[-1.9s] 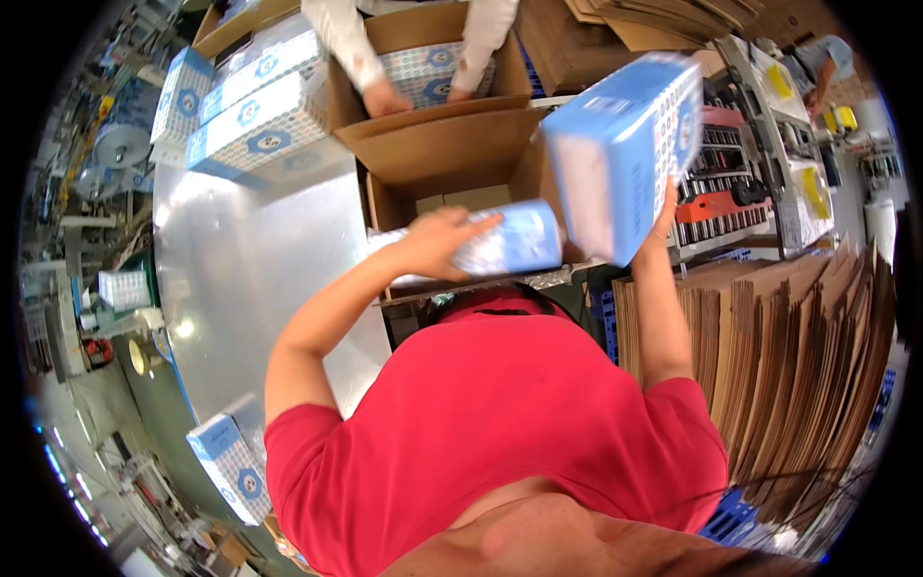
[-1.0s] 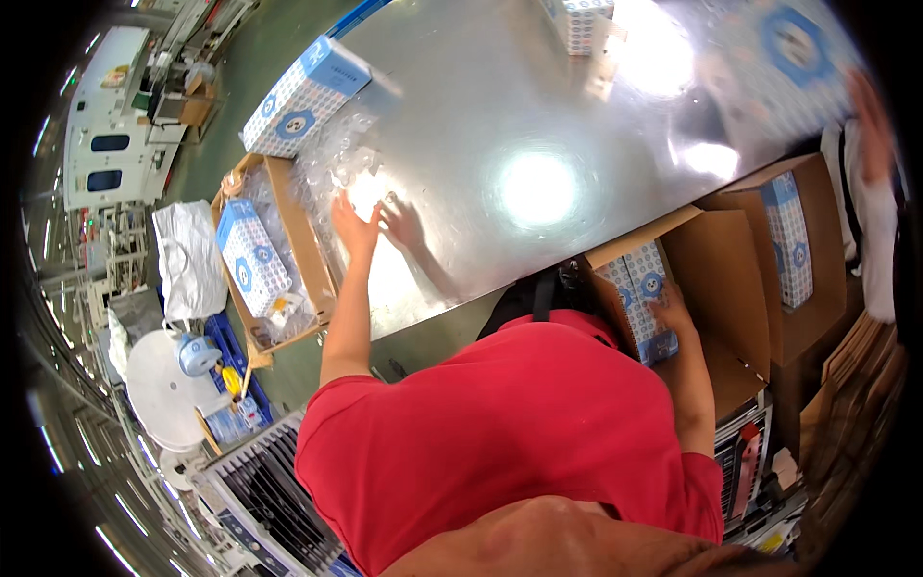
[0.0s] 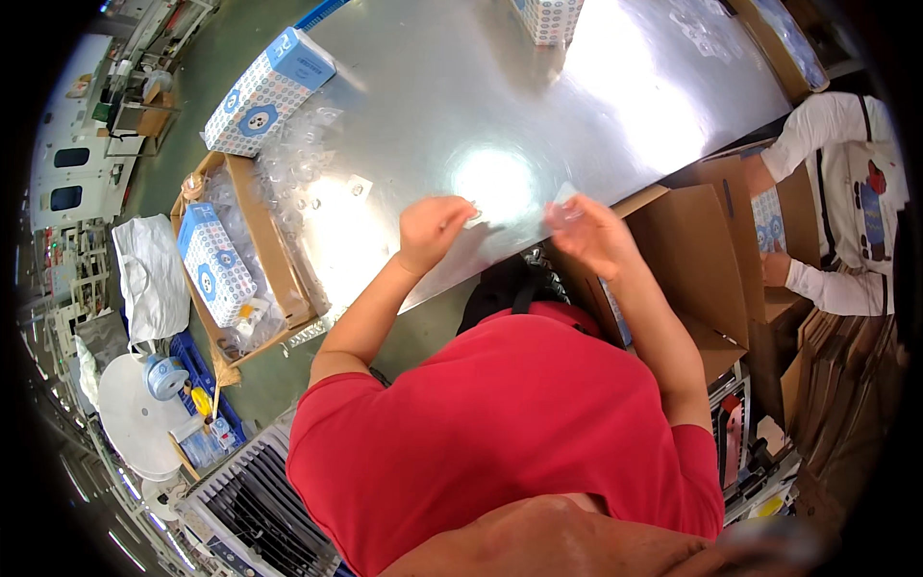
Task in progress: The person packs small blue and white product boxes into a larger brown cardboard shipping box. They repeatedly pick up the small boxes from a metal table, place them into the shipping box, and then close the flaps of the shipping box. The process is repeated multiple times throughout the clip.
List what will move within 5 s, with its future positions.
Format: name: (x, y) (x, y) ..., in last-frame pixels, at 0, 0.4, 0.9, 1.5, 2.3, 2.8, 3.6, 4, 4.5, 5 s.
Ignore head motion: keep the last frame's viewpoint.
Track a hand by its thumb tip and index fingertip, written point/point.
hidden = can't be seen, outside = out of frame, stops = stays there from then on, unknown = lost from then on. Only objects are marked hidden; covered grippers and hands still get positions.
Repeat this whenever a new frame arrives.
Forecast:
blue and white product box: hidden hidden hidden hidden (550, 39) (557, 35) (577, 178) (758, 348) (701, 465) (662, 287)
blue and white product box: hidden hidden hidden hidden outside outside (592, 54) (570, 93) (703, 331) (583, 317)
clear plastic adhesive hooks: (473, 213) (474, 224) (499, 245) (597, 216) (609, 284) hidden hidden hidden hidden hidden
left hand: (473, 211)/(473, 211) (465, 236)/(461, 231) (476, 257)/(473, 251) (313, 188)/(311, 195) (598, 270)/(602, 272) (560, 78)/(558, 26) (542, 84)/(586, 52) (518, 96)/(594, 93) (648, 312)/(700, 314) (609, 303)/(619, 288)
right hand: (575, 199)/(567, 201) (537, 213)/(532, 215) (511, 231)/(511, 229) (610, 215)/(607, 208) (608, 300)/(610, 285) (625, 236)/(627, 217) (591, 193)/(566, 144) (719, 420)/(754, 397) (695, 480)/(700, 454) (660, 296)/(664, 265)

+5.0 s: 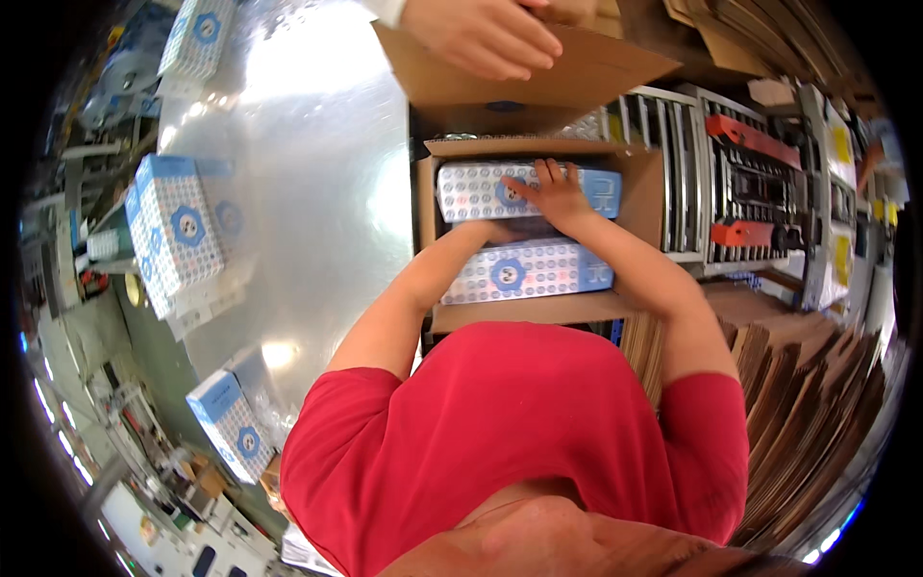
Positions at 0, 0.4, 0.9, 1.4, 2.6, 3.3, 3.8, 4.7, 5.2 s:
brown cardboard shipping box: (537, 234) (537, 234) (537, 234) (537, 234) (537, 234) (537, 234) (593, 210) (617, 227) (668, 204)
blue and white product box: (526, 190) (500, 187) (494, 182) (486, 177) (486, 177) hidden hidden hidden hidden
blue and white product box: (179, 224) (169, 222) (201, 181) (304, 319) (711, 229) (524, 175) (575, 170) hidden hidden
blue and white product box: (144, 248) (144, 248) (175, 218) (263, 331) (474, 214) (520, 224) (520, 224) hidden hidden
left hand: (524, 238)/(519, 214) (182, 229)/(154, 233) (191, 228)/(194, 226) (234, 324)/(207, 310) (524, 225)/(533, 188) (472, 251)/(465, 211) (510, 236)/(482, 196) (582, 194)/(582, 171) (580, 210)/(554, 186)
right hand: (538, 194)/(505, 177) (518, 202)/(491, 170) (230, 178)/(239, 147) (329, 310)/(281, 333) (724, 299)/(718, 247) (542, 219)/(540, 171) (608, 287)/(628, 215) (634, 225)/(680, 208) (669, 171)/(688, 163)

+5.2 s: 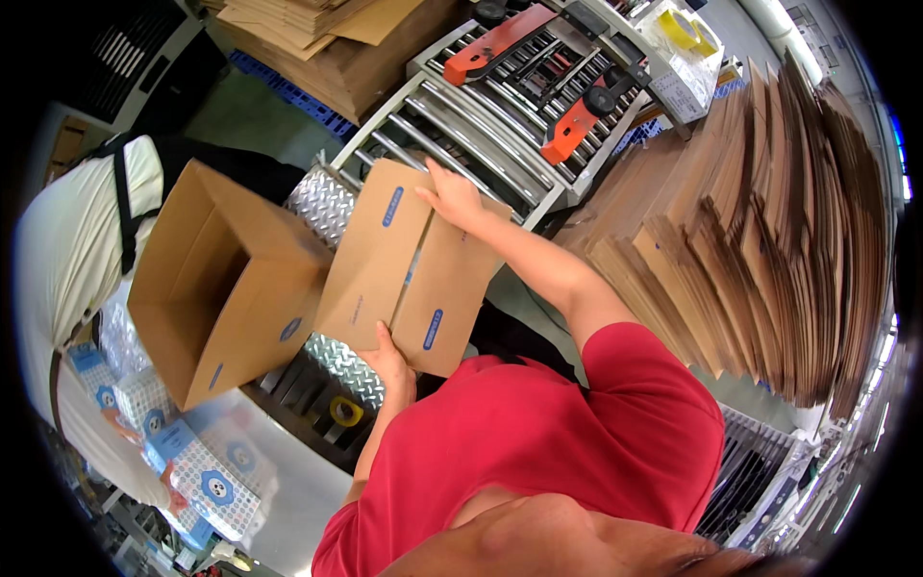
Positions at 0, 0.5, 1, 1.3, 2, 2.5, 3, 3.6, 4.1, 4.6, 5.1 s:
brown cardboard shipping box: (408, 267) (527, 74) (554, 79) (554, 79) hidden hidden hidden hidden hidden hidden hidden
brown cardboard shipping box: hidden hidden hidden hidden (584, 305) (376, 381) (302, 400) (324, 400) (406, 264) (335, 372) (379, 308)
left hand: (377, 321)/(350, 318) (481, 104)/(434, 113) (420, 334)/(413, 330) (384, 382)/(373, 373) (348, 317)/(352, 303) (308, 447)/(290, 433) (234, 471)/(222, 464) (314, 454)/(263, 422) (341, 379)/(348, 367) (468, 354)/(443, 346) (373, 388)/(347, 374)
right hand: (420, 192)/(433, 159) (503, 95)/(506, 69) (780, 227)/(793, 210) (856, 158)/(860, 134) (497, 427)/(500, 413) (400, 349)/(365, 323) (440, 443)/(453, 407) (266, 370)/(236, 352) (482, 194)/(479, 173) (444, 298)/(425, 245) (475, 233)/(450, 211)

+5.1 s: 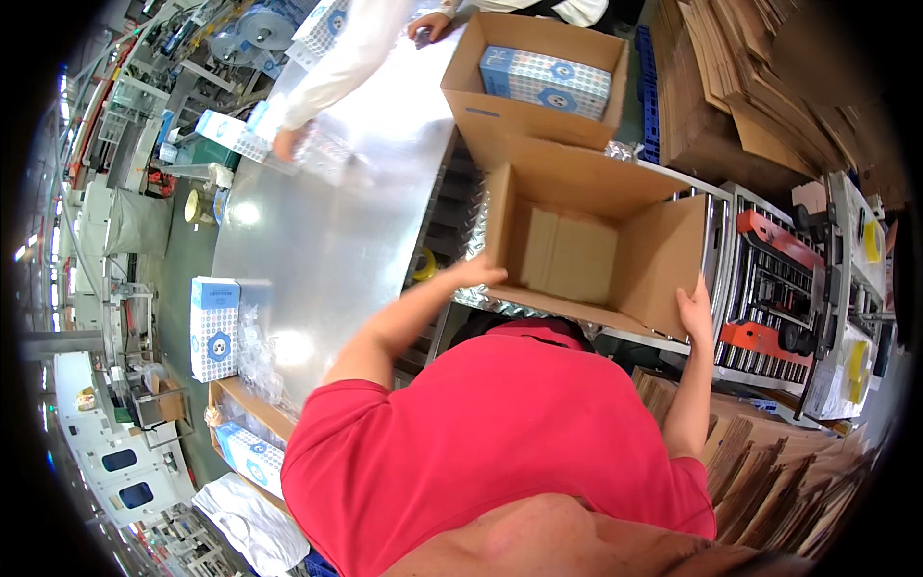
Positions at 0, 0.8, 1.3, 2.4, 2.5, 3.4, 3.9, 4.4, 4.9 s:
brown cardboard shipping box: (591, 242) (515, 225) (490, 209) stops
blue and white product box: (231, 134) (241, 142) (268, 147) (354, 207) (355, 207) (584, 116) (657, 231) (518, 230) (524, 247)
blue and white product box: hidden (154, 153) (154, 153) (250, 135) (257, 133) (337, 143) (505, 239) (498, 274) (476, 278)
left hand: (495, 271)/(492, 244) (275, 133)/(247, 139) (315, 160)/(283, 147) (287, 107)/(274, 104) (295, 107)/(285, 105) (341, 177)/(320, 138) (492, 265)/(522, 227) (479, 283)/(489, 265) (272, 350)/(245, 349)
right hand: (682, 289)/(686, 262) (616, 277)/(626, 256) (577, 243)/(570, 200) (408, 193)/(360, 185) (409, 194)/(361, 184) (602, 197)/(610, 151) (689, 271)/(668, 238) (535, 251)/(505, 212) (541, 266)/(539, 241)

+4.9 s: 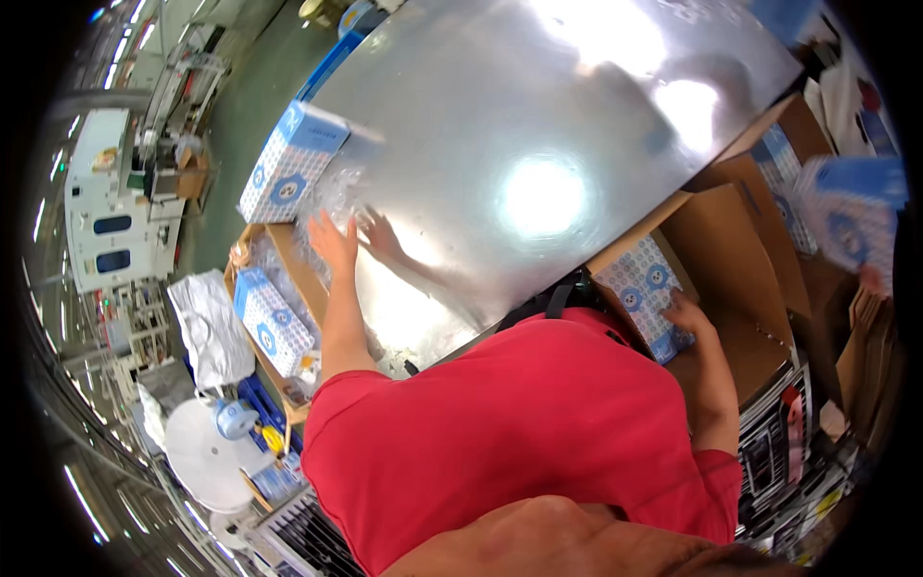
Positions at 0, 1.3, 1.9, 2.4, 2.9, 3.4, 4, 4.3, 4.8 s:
blue and white product box: hidden hidden hidden hidden hidden (534, 39) (534, 39) (534, 39) (523, 19)
clear plastic adhesive hooks: hidden (522, 210) (543, 204) (535, 220) (530, 201) (606, 215) (615, 225) (623, 242) hidden
left hand: (357, 220)/(325, 205) (501, 184)/(508, 166) (528, 203)/(533, 203) (522, 210)/(529, 209) (526, 193)/(533, 204) (596, 192)/(599, 214) (608, 223)/(609, 226) (617, 239)/(619, 241) (513, 32)/outside
right hand: (663, 314)/(672, 287) (536, 219)/(540, 212) (636, 238)/(631, 236) (569, 242)/(571, 238) (630, 272)/(629, 273) (617, 239)/(613, 232) (637, 277)/(628, 271) (640, 247)/(636, 241) (662, 287)/(661, 272)

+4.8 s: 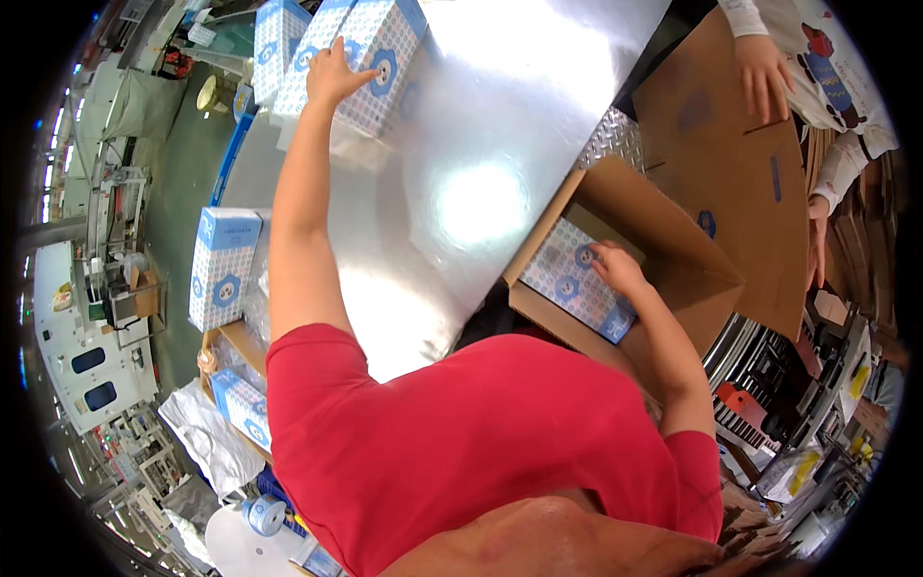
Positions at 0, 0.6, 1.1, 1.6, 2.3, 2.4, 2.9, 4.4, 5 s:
blue and white product box: (378, 61) (441, 175) (458, 218) (755, 370) (640, 252) (626, 248) hidden hidden hidden
blue and white product box: (313, 58) (340, 67) (430, 135) (566, 137) (580, 320) (586, 314) (595, 299) stops
blue and white product box: (274, 46) (274, 46) (274, 46) (274, 46) (274, 46) (274, 46) (359, 64) (696, 233) (757, 407)
blue and white product box: hidden hidden hidden hidden hidden hidden (257, 6) (440, 136) (612, 335)
left hand: (376, 75)/(347, 39) (340, 65)/(314, 41) (437, 150)/(453, 88) (515, 212)/(530, 149) (600, 289)/(602, 272) (602, 289)/(608, 277) (383, 85)/(404, 45) (425, 153)/(425, 96) (595, 338)/(625, 324)
right hand: (596, 264)/(591, 250) (505, 194)/(467, 139) (499, 217)/(463, 186) (749, 405)/(749, 376) (641, 264)/(630, 237) (627, 258)/(618, 232) (577, 211)/(581, 168) (708, 354)/(734, 294) (747, 426)/(752, 394)

